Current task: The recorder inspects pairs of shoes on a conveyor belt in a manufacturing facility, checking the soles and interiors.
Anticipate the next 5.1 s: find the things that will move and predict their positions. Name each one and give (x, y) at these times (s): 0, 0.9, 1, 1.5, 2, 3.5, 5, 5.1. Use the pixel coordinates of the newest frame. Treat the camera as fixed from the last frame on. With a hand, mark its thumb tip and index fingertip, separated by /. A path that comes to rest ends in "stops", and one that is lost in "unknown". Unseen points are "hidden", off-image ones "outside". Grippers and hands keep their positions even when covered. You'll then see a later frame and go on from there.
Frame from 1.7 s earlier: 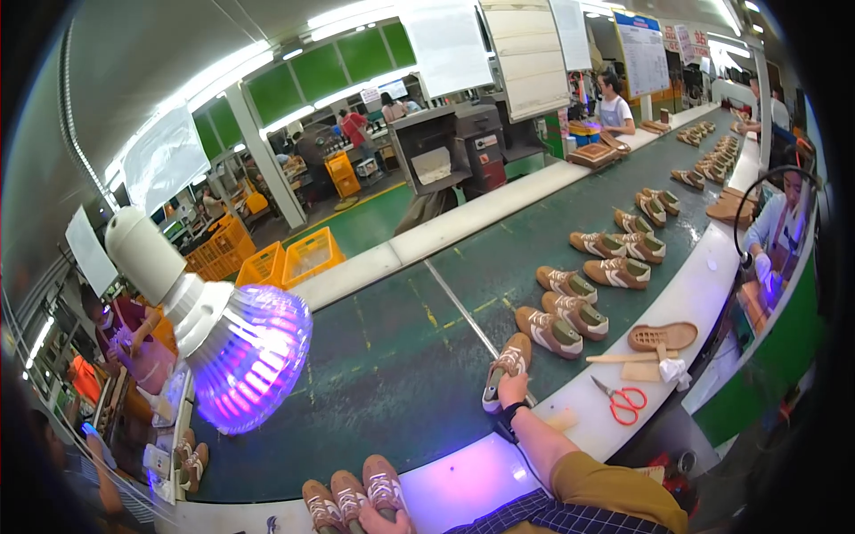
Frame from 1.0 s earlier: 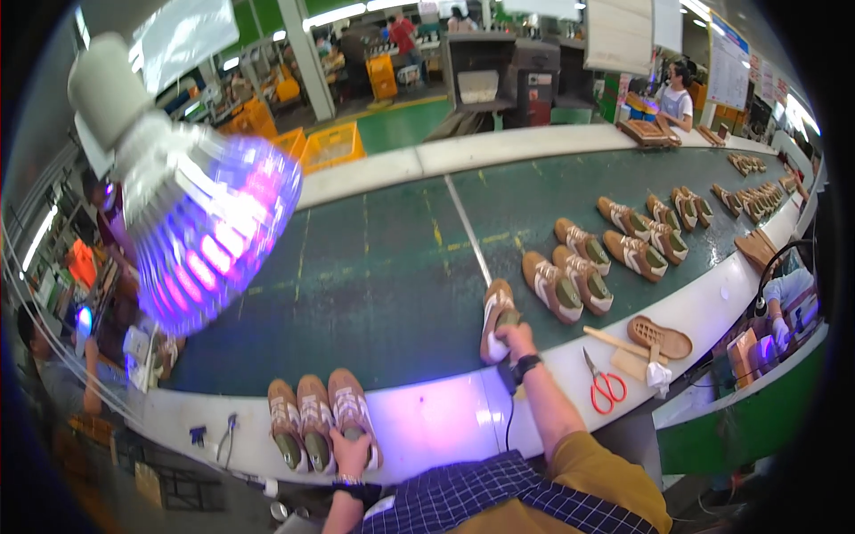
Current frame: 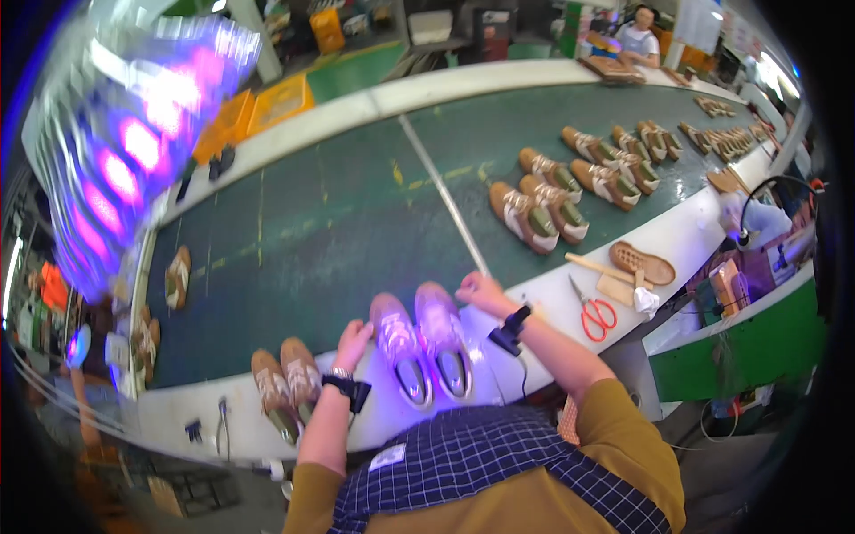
brown sneaker with white stripes: (444, 339) (456, 345) (458, 344) (452, 361) (430, 362) (496, 301) (471, 292) (472, 292)
brown sneaker with white stripes: (401, 350) hidden hidden hidden hidden hidden (344, 328) (345, 328)
right hand: (453, 297)/(463, 290) (448, 353)/(441, 329) (462, 376)/(445, 338) (466, 399)/(430, 357) (466, 397)/(429, 360) (504, 309)/(494, 289) (498, 285)/(482, 272) (498, 285)/(482, 273)

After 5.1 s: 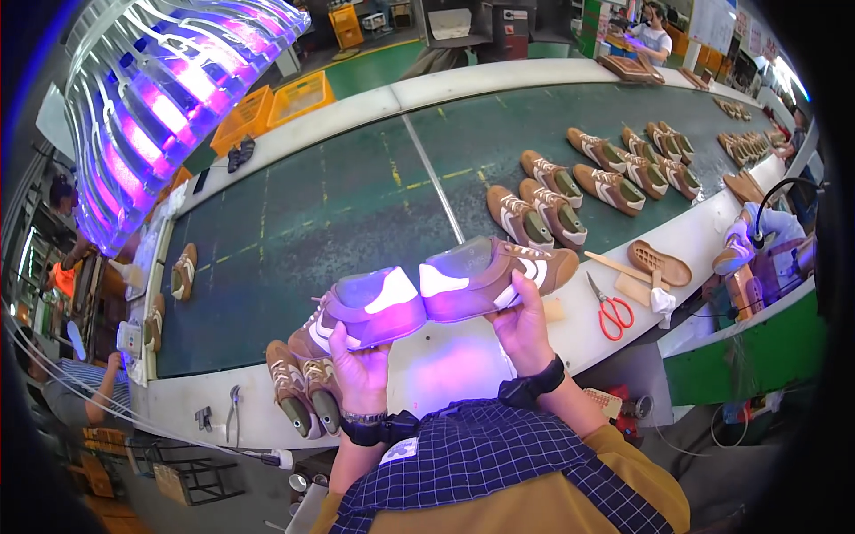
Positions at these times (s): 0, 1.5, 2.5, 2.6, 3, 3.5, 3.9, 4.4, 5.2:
brown sneaker with white stripes: (494, 278) (477, 289) (470, 340) (468, 340) (460, 327) (445, 303) (470, 276) (477, 278) (481, 277)
brown sneaker with white stripes: (363, 310) (365, 324) (408, 364) stops
brown sneaker with white stripes: (319, 387) (319, 387) (320, 367) (325, 365) (355, 369) (330, 338) (354, 319) (358, 321) (363, 320)
left hand: (335, 323)/(346, 304) (346, 333)/(356, 314) (344, 396)/(318, 386) (355, 397)/(327, 383) (360, 376)/(356, 367) (319, 347)/(333, 324) (333, 326)/(347, 304) (337, 330)/(350, 310) (342, 330)/(357, 311)
right hand: (520, 272)/(504, 260) (514, 280)/(500, 271) (513, 300)/(489, 298) (512, 303)/(489, 299) (502, 309)/(477, 306) (484, 300)/(461, 285) (503, 276)/(486, 261) (504, 279)/(489, 268) (507, 280)/(493, 270)

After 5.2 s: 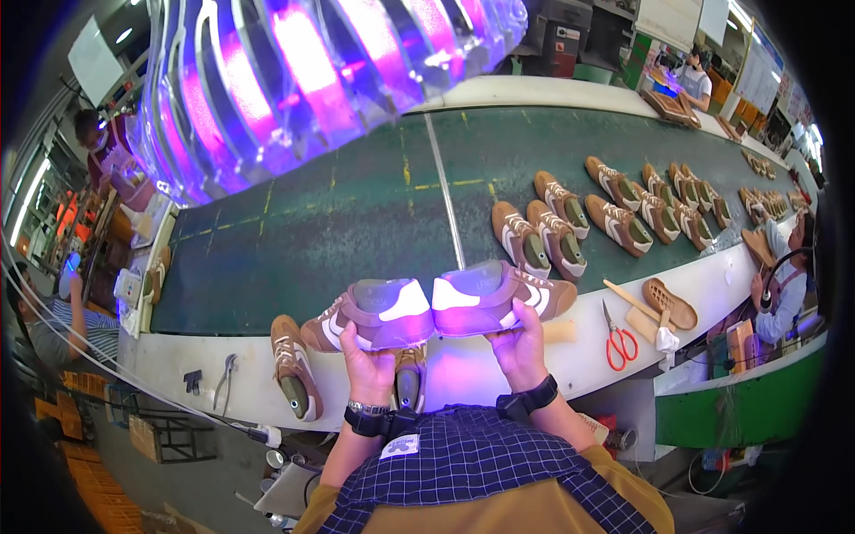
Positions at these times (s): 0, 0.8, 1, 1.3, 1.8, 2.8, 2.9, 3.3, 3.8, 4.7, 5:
brown sneaker with white stripes: (500, 298) (499, 315) (512, 341) (530, 348) (605, 327) stops
brown sneaker with white stripes: (409, 378) (409, 378) (409, 378) (409, 378) (407, 353) (412, 346) stops
brown sneaker with white stripes: (370, 315) (354, 345) (351, 354) (354, 344) (364, 343) stops
brown sneaker with white stripes: (520, 239) (520, 239) (520, 239) (520, 239) (520, 239) (491, 268) (481, 293) (454, 359) (450, 354) (446, 360) (544, 323)
brown sneaker with white stripes: (556, 239) (556, 239) (556, 239) (556, 239) (556, 239) (556, 239) (556, 239) (546, 240) (540, 245) (506, 337) (506, 337)
left hand: (347, 322)/(364, 305) (328, 344)/(350, 329) (328, 364)/(347, 358) (360, 362)/(337, 343) (413, 376)/(396, 346) (436, 360)/(418, 337) (447, 350)/(426, 328) (476, 378)/(434, 346) (428, 375)/(414, 369) (441, 376)/(430, 349) (507, 371)/(506, 324)
right hand: (519, 301)/(506, 288) (518, 305)/(499, 299) (518, 327)/(501, 327) (538, 339)/(523, 336) (614, 325)/(616, 324) (501, 281)/(510, 275) (498, 306)/(502, 299) (548, 253)/(564, 252) (548, 259)/(549, 258) (528, 346)/(528, 327) (576, 337)/(524, 325)

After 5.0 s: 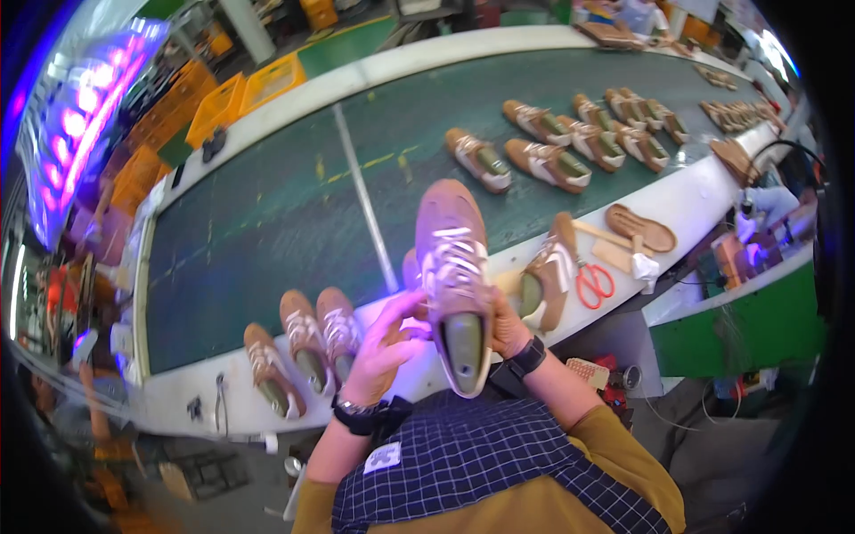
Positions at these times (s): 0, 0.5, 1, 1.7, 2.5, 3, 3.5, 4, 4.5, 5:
brown sneaker with white stripes: (454, 283) (580, 314) (582, 302) (515, 292) (427, 316) (422, 323) (411, 335) (440, 321) (441, 314) (367, 299)
brown sneaker with white stripes: (413, 274) (432, 306) (468, 311) (399, 332) (382, 330) (380, 347) stops
brown sneaker with white stripes: (477, 159) (477, 159) (477, 159) (477, 159) (477, 159) (455, 164) (448, 173) (528, 197) (536, 285) (430, 256)
left hand: (405, 344)/(406, 294) (410, 262)/(413, 265) (455, 301)/(444, 279) (379, 326)/(378, 319) (383, 355)/(375, 331) (422, 366)/(395, 341) (428, 378)/(409, 370) (451, 360)/(420, 345) (429, 342)/(425, 310) (345, 340)/(368, 296)
right hand: (486, 291)/(436, 290) (616, 332)/(560, 298) (623, 314)/(565, 290) (560, 280)/(498, 283) (436, 309)/(435, 303) (454, 169)/(467, 161) (456, 177)/(460, 178) (562, 209)/(536, 200) (563, 304)/(540, 283) (483, 250)/(442, 252)

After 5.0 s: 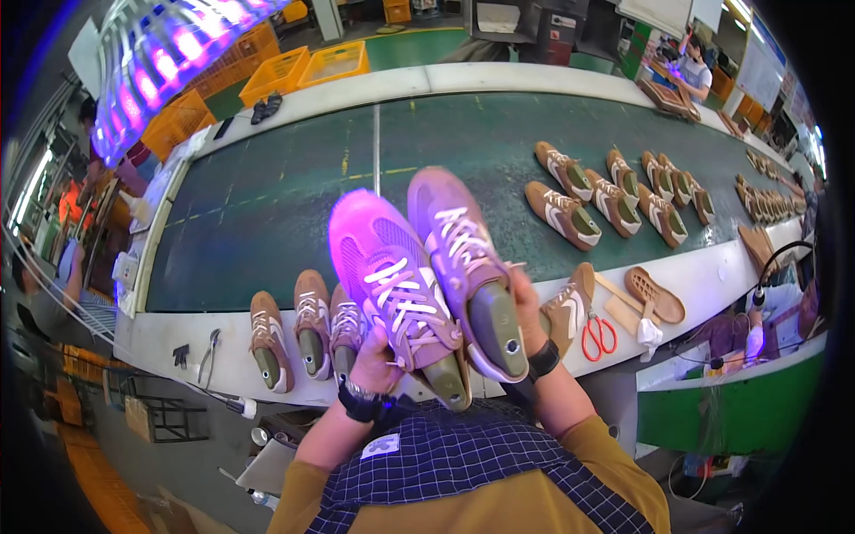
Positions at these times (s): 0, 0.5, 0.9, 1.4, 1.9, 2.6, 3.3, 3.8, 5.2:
brown sneaker with white stripes: (398, 294) (328, 299) (325, 292) (327, 280) (330, 281) (313, 285) (313, 287) (333, 296) (451, 359)
brown sneaker with white stripes: (389, 342) (389, 342) (389, 342) (389, 342) (389, 342) (389, 342) (389, 342) (389, 342) (422, 349)
brown sneaker with white stripes: (468, 271) (437, 258) (466, 263) (469, 277) (466, 277) (472, 277) (467, 274) (476, 283) (516, 332)
left hand: (370, 326)/(399, 292) (319, 304)/(346, 280) (316, 299)/(329, 282) (319, 288)/(332, 274) (323, 289)/(334, 274) (316, 296)/(323, 281) (318, 297)/(325, 286) (335, 303)/(347, 288) (418, 361)/(423, 349)
right hand: (517, 279)/(479, 271) (460, 276)/(433, 257) (472, 268)/(459, 250) (472, 280)/(463, 265) (470, 280)/(461, 267) (463, 285)/(466, 266) (457, 280)/(457, 265) (481, 292)/(471, 279) (532, 344)/(510, 327)

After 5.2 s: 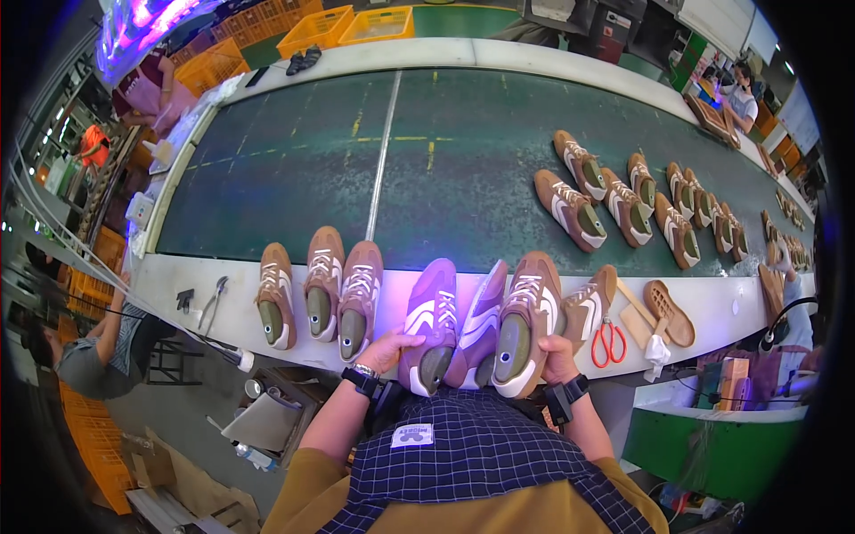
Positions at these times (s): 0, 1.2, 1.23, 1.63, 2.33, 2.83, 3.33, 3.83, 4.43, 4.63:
brown sneaker with white stripes: (429, 326) (339, 264) (339, 263) (342, 260) (344, 262) (344, 265) (411, 318) (425, 325) (407, 304) (410, 295)
brown sneaker with white stripes: (526, 324) (494, 271) (494, 270) (493, 271) (488, 272) (487, 276) (535, 305) (531, 318) (543, 318) (550, 318)
left hand: (423, 338)/(430, 325) (332, 266)/(352, 250) (333, 266)/(352, 250) (334, 265)/(353, 250) (334, 268)/(352, 252) (332, 269)/(351, 255) (401, 309)/(423, 306) (415, 327)/(434, 323) (424, 347)/(401, 319) (438, 339)/(433, 294)
right hand: (541, 340)/(522, 319) (496, 277)/(487, 259) (496, 277)/(487, 259) (497, 277)/(486, 263) (493, 276)/(482, 264) (492, 280)/(480, 268) (563, 302)/(534, 290) (556, 314)/(527, 307) (571, 317)/(541, 311) (575, 324)/(553, 317)

